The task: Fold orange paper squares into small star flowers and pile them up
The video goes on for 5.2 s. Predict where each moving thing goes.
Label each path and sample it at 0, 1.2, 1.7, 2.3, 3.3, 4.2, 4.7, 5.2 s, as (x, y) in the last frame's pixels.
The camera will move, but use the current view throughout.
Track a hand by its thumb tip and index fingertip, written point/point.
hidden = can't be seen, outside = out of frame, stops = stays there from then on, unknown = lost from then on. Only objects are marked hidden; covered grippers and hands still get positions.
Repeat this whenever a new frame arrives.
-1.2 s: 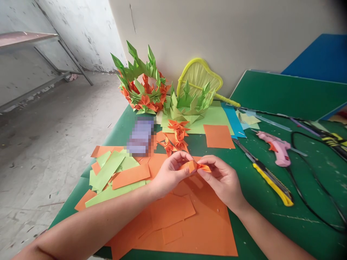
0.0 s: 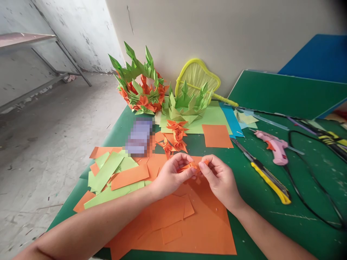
left hand: (199, 168)/(192, 164) (196, 173)/(190, 164) (196, 173)/(189, 165) (196, 169)/(192, 164) (198, 167)/(189, 163) (200, 171)/(195, 170) (195, 171)/(185, 158) (195, 167)/(187, 156)
right hand: (201, 164)/(203, 170) (202, 171)/(194, 173) (200, 172)/(194, 174) (198, 171)/(199, 171) (200, 166)/(200, 169) (202, 172)/(201, 176) (197, 170)/(199, 168) (198, 168)/(200, 170)

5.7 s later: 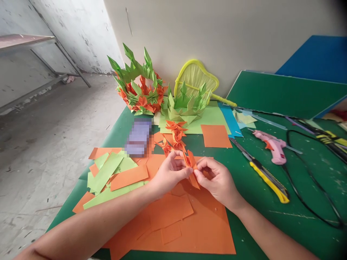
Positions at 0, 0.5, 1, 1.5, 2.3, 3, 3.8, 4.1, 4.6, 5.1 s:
orange paper star flower: (191, 168) (190, 168) (194, 165) (196, 161) (194, 163) stops
left hand: (196, 168)/(184, 158) (193, 165)/(184, 158) (196, 169)/(186, 159) (196, 167)/(190, 166) (193, 164)/(192, 161) (194, 167)/(193, 163) (193, 166)/(188, 163) (194, 165)/(190, 162) stops
right hand: (196, 171)/(200, 176) (195, 169)/(198, 174) (198, 168)/(201, 168) (199, 167)/(202, 165) (201, 166)/(200, 167) (200, 167)/(200, 168) (196, 170)/(196, 169) (196, 168)/(196, 168) (198, 165)/(199, 168) (199, 164)/(199, 168)

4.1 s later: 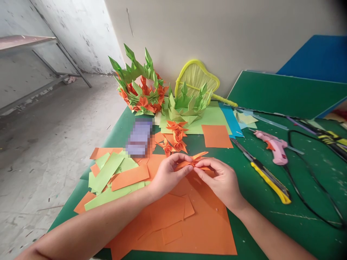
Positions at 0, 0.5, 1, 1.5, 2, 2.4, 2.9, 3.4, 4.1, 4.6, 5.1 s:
orange paper star flower: (194, 162) (193, 163) (194, 163) (193, 164) (195, 164) (194, 167) (195, 169) (195, 172) (195, 175) (195, 175) (194, 171)
left hand: (195, 166)/(191, 163) (198, 172)/(192, 162) (194, 173)/(193, 162) (197, 175)/(195, 163) (194, 167)/(192, 162) (191, 166)/(194, 168) (195, 176)/(194, 164) (189, 177)/(191, 170) (187, 174)/(190, 176) (188, 174)/(190, 176) (186, 164)/(188, 170)
right hand: (197, 168)/(197, 169) (199, 166)/(200, 168) (200, 165)/(200, 168) (200, 168)/(200, 167) (202, 166)/(201, 169) (200, 169)/(200, 171) (199, 170)/(199, 171) (201, 171)/(200, 175) (199, 174)/(200, 179) (199, 175)/(201, 180) (198, 168)/(199, 174)

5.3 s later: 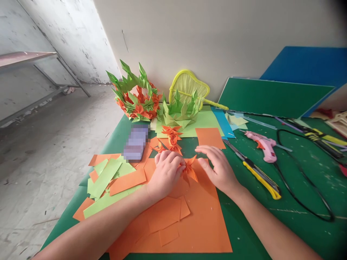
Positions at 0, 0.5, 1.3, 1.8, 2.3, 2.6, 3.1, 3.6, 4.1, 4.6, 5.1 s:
orange paper star flower: (189, 168) (187, 158) (188, 145) stops
orange paper square: (210, 138) (207, 139) (199, 162) (187, 162) (187, 165) (188, 166) (186, 168) (186, 172) (186, 176) (183, 175) (180, 175)
left hand: (182, 164)/(184, 168) (182, 156)/(181, 159) (187, 146)/(201, 156) (178, 170)/(174, 144) (180, 161)/(180, 153) (176, 164)/(183, 157) (181, 169)/(176, 163) (184, 171)/(184, 169) (181, 170)/(184, 171) (178, 170)/(183, 173) (177, 169)/(182, 172)
right hand: (200, 159)/(196, 153) (211, 153)/(204, 147) (214, 168)/(204, 168) (208, 164)/(198, 170) (201, 168)/(196, 163) (197, 173)/(195, 171) (197, 167)/(198, 167) (195, 166)/(195, 169) (194, 166)/(195, 171) (195, 166)/(194, 159) (191, 179)/(185, 177)

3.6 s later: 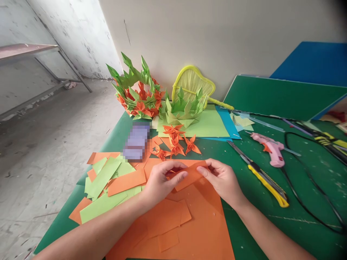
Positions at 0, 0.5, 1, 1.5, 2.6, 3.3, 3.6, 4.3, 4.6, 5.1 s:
orange paper square: (188, 174) (188, 178) (185, 177) (181, 177) (183, 178) (185, 177) (185, 175) (189, 165) (189, 170) (190, 170)
left hand: (186, 173)/(185, 171) (183, 171)/(186, 173) (179, 171)/(185, 175) (179, 170)/(184, 173) (180, 170)/(182, 176) (182, 170)/(186, 164) (182, 168)/(184, 164) (180, 168)/(184, 167) (179, 173)/(185, 175) (187, 180)/(184, 179)
right hand: (198, 168)/(198, 171) (196, 168)/(197, 173) (198, 168)/(197, 161) (193, 182)/(186, 179) (184, 202)/(177, 197) (199, 170)/(195, 158) (202, 167)/(197, 160) (208, 170)/(207, 172) (204, 179)/(201, 178) (200, 176)/(196, 179)

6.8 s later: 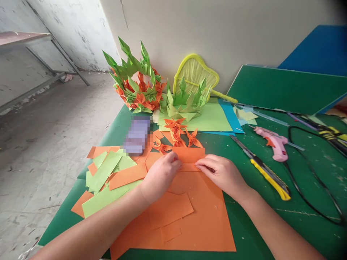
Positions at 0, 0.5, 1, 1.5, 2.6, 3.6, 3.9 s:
orange paper square: (189, 160) (188, 159) (189, 159) (189, 160) (190, 162) (191, 169) (192, 170)
left hand: (176, 165)/(179, 172) (176, 165)/(178, 171) (172, 184)/(187, 172) (169, 179)/(180, 180) (178, 182)/(190, 178) (182, 182)/(191, 181) (182, 182)/(192, 180)
right hand: (200, 165)/(197, 168) (201, 165)/(202, 170) (200, 166)/(197, 169) (209, 167)/(204, 177) (204, 161)/(194, 151) (201, 170)/(193, 171) (202, 170)/(193, 171)

